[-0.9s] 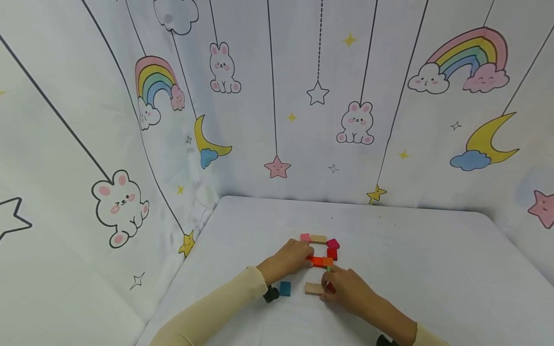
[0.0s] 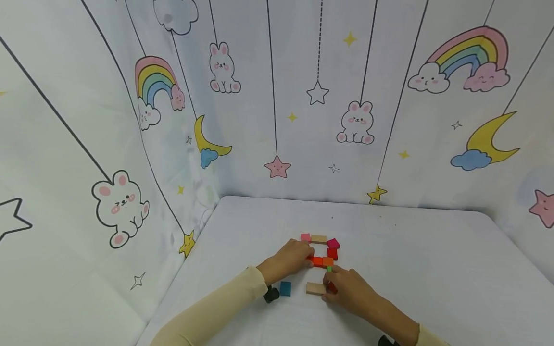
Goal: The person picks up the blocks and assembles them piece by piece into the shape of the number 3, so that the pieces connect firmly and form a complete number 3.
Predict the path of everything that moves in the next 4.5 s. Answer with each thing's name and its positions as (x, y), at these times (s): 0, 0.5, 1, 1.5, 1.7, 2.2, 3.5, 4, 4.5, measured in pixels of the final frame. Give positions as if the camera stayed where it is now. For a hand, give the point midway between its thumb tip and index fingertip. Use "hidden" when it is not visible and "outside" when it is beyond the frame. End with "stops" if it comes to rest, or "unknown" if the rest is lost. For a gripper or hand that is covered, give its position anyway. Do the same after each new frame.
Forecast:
blue cube block: (285, 288) (285, 288) (285, 288) (285, 288) (285, 288) (285, 288) (295, 286) (298, 284) (300, 285)
right hand: (326, 297) (326, 297) (325, 297) (325, 294) (315, 292) (291, 292) (299, 294) (304, 292) (305, 292)

